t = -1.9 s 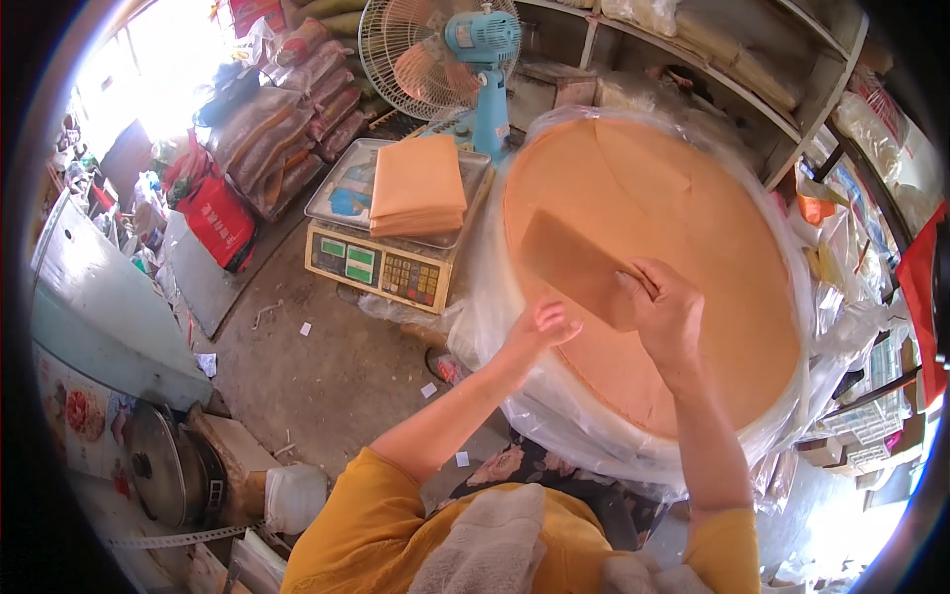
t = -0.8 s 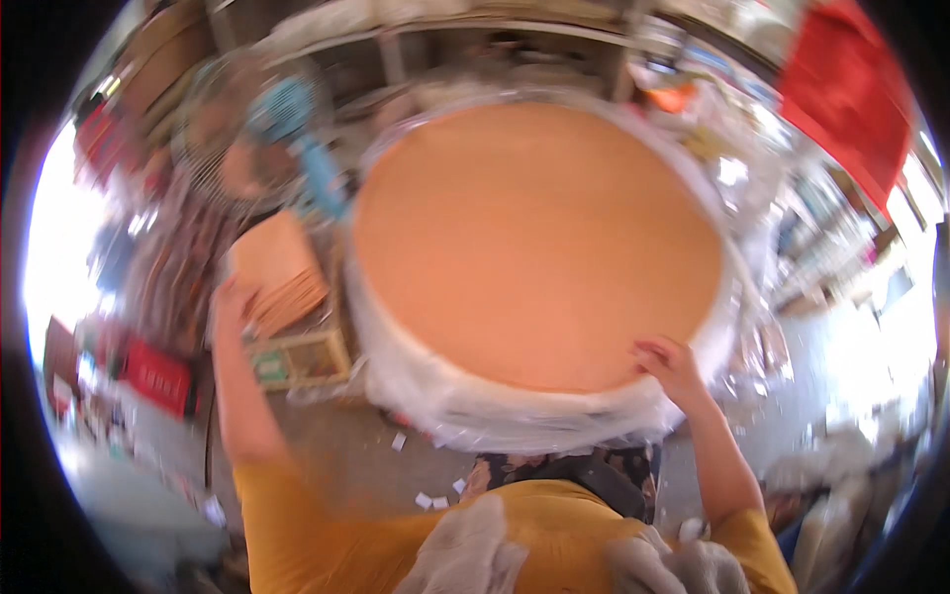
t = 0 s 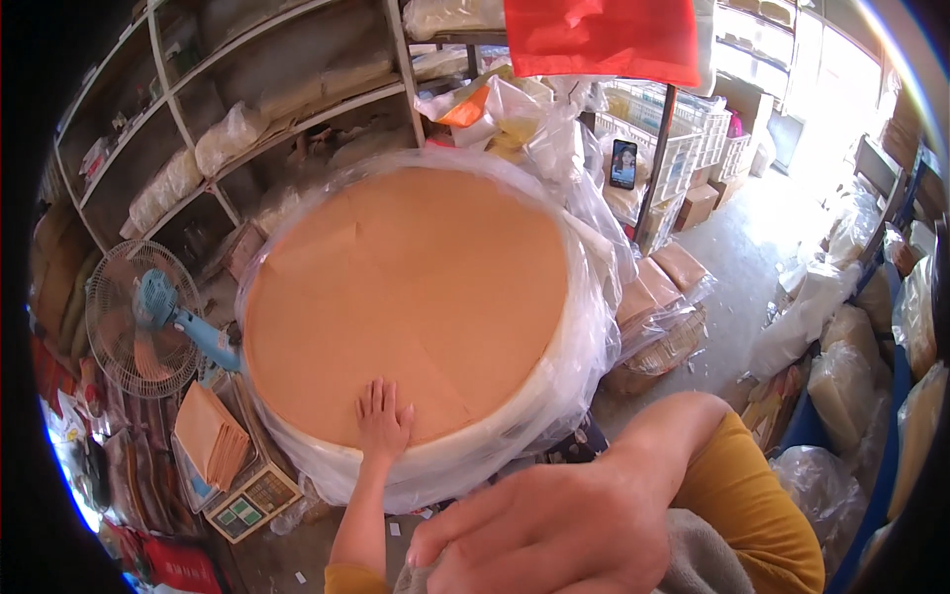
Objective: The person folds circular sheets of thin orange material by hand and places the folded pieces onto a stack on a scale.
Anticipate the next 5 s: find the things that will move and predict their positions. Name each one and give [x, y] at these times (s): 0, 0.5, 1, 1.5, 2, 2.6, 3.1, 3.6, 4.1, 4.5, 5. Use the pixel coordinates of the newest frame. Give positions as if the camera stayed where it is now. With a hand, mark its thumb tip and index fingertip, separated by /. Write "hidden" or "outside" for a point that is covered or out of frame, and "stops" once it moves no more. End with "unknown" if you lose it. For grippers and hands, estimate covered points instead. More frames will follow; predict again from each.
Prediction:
thin orange sheet: [405, 304] [405, 304] [405, 304] [405, 304] [411, 312] [409, 310] [408, 295] [397, 281] [392, 271] [321, 240] [407, 303]
left hand: [409, 409]/[391, 384] [412, 412]/[399, 390] [424, 434]/[417, 412] [424, 433]/[418, 417] [437, 426]/[434, 420] [439, 426]/[436, 417] [373, 400]/[373, 397] [380, 404]/[374, 390] [378, 385]/[354, 369] [371, 389]/[358, 373] [407, 416]/[397, 392]
right hand: outside [457, 370]/[452, 362] [472, 410]/[470, 410] [468, 411]/[472, 408] [468, 392]/[463, 390] [472, 410]/[471, 406] [434, 374]/[436, 369] [417, 353]/[425, 348] [366, 339]/[364, 335] [345, 247]/[335, 249] [501, 336]/[485, 325]

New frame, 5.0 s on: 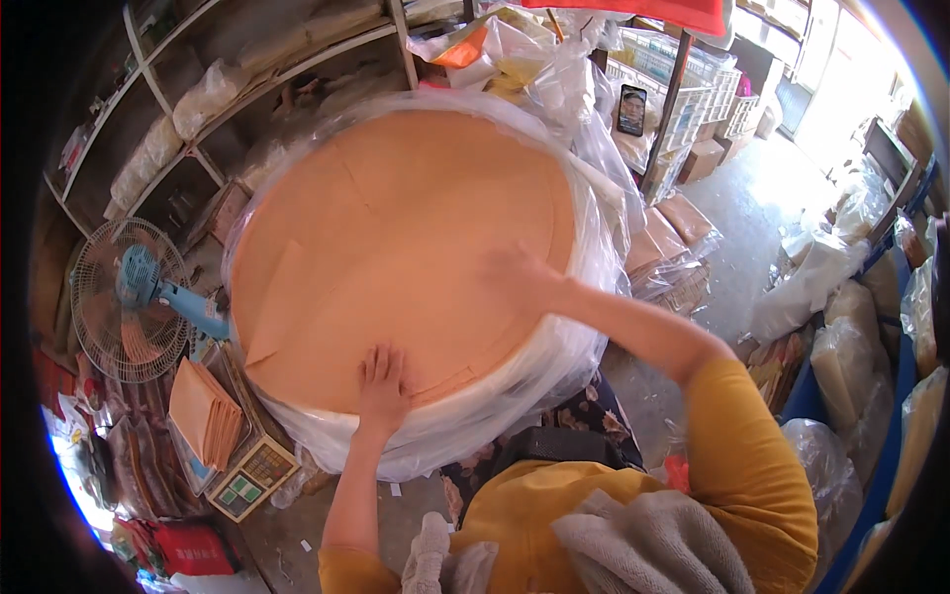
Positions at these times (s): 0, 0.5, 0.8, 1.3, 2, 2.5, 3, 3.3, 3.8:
thin orange sheet: [404, 252] [391, 255] [394, 252] [407, 254] [391, 239] [392, 230] [406, 219] [407, 219] [401, 236]
left hand: [407, 376]/[396, 350] [365, 322]/[354, 299] [253, 293]/[228, 287] [350, 340]/[336, 316] [323, 371]/[318, 349] [383, 314]/[366, 293] [366, 321]/[349, 299] [297, 336]/[280, 321] [297, 273]/[290, 246]
right hand: [507, 288]/[489, 276] [521, 316]/[502, 291] [524, 318]/[505, 292] [517, 301]/[499, 277] [511, 278]/[519, 277] [498, 255]/[504, 256] [473, 285]/[456, 266] [518, 262]/[511, 240] [500, 192]/[489, 175]

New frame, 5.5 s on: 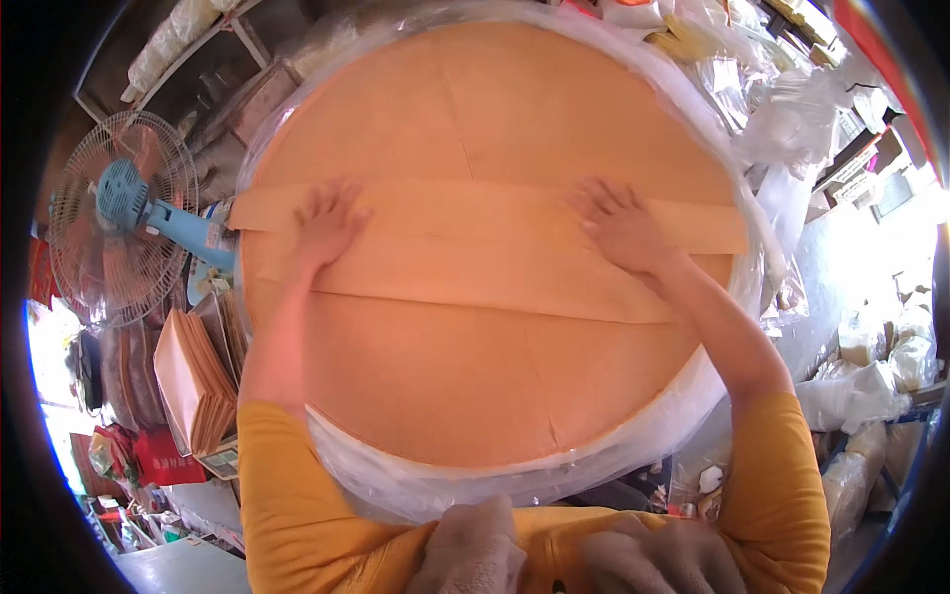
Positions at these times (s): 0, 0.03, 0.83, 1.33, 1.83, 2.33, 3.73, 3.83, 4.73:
thin orange sheet: [482, 245] [479, 247] [540, 281] [551, 242] [553, 256] [553, 248] [541, 247] [545, 241] [542, 230]
left hand: [352, 218]/[338, 189] [352, 218]/[338, 189] [449, 346]/[476, 315] [486, 344]/[474, 315] [497, 352]/[473, 317] [490, 352]/[471, 317] [545, 327]/[524, 276] [546, 328]/[534, 283] [470, 185]/[468, 182]
right hand: [587, 225]/[573, 194] [598, 224]/[585, 194] [611, 343]/[599, 314] [609, 337]/[608, 325] [602, 288]/[614, 295] [603, 263]/[605, 272] [555, 307]/[574, 269] [563, 284]/[580, 245] [593, 179]/[589, 171]

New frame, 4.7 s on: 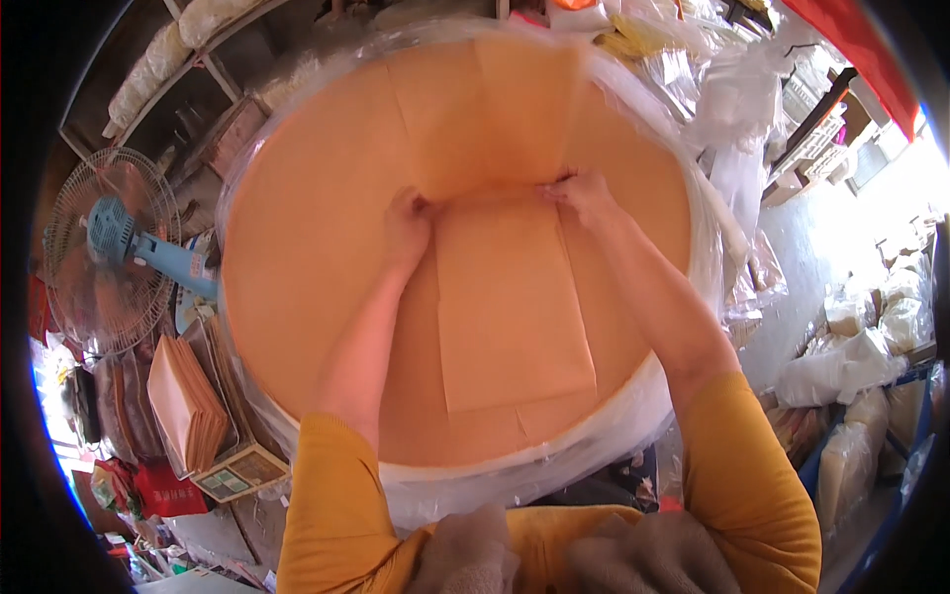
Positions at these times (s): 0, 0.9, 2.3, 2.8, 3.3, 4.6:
thin orange sheet: [502, 238] [507, 282] [514, 269] [496, 273] [490, 275] [382, 383]
left hand: [430, 201]/[428, 199] [500, 368]/[483, 313] [460, 313]/[443, 296] [471, 311]/[446, 264] [489, 311]/[459, 266] [300, 448]/[245, 442]
right hand: [547, 185]/[543, 177] [561, 299]/[557, 267] [577, 290]/[589, 291] [514, 285]/[515, 246] [504, 285]/[497, 245] [389, 399]/[367, 374]

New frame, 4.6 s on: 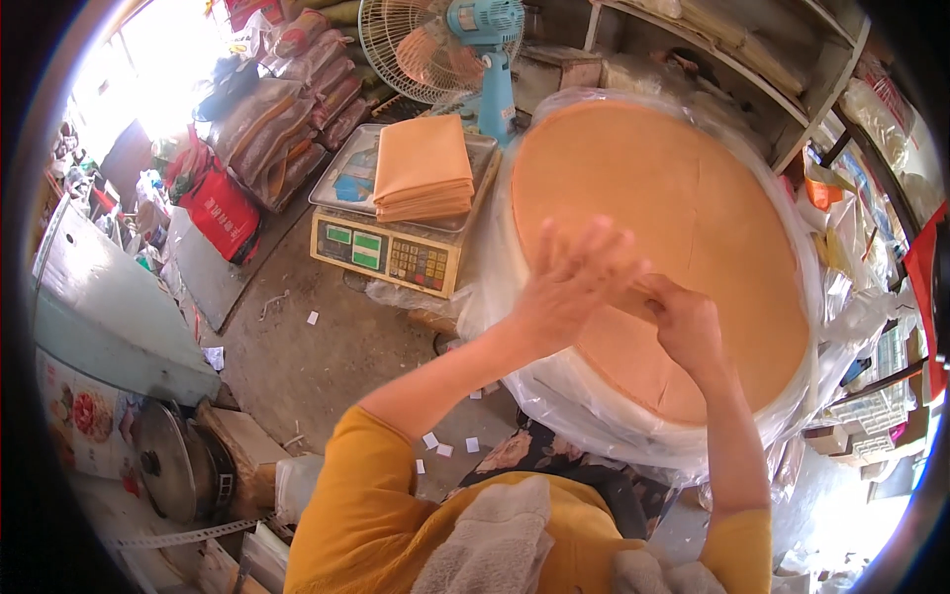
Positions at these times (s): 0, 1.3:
thin orange sheet: [626, 297] [416, 148]
left hand: [586, 275]/[618, 230] [557, 311]/[574, 293]
right hand: [653, 303]/[652, 280] [670, 377]/[669, 365]

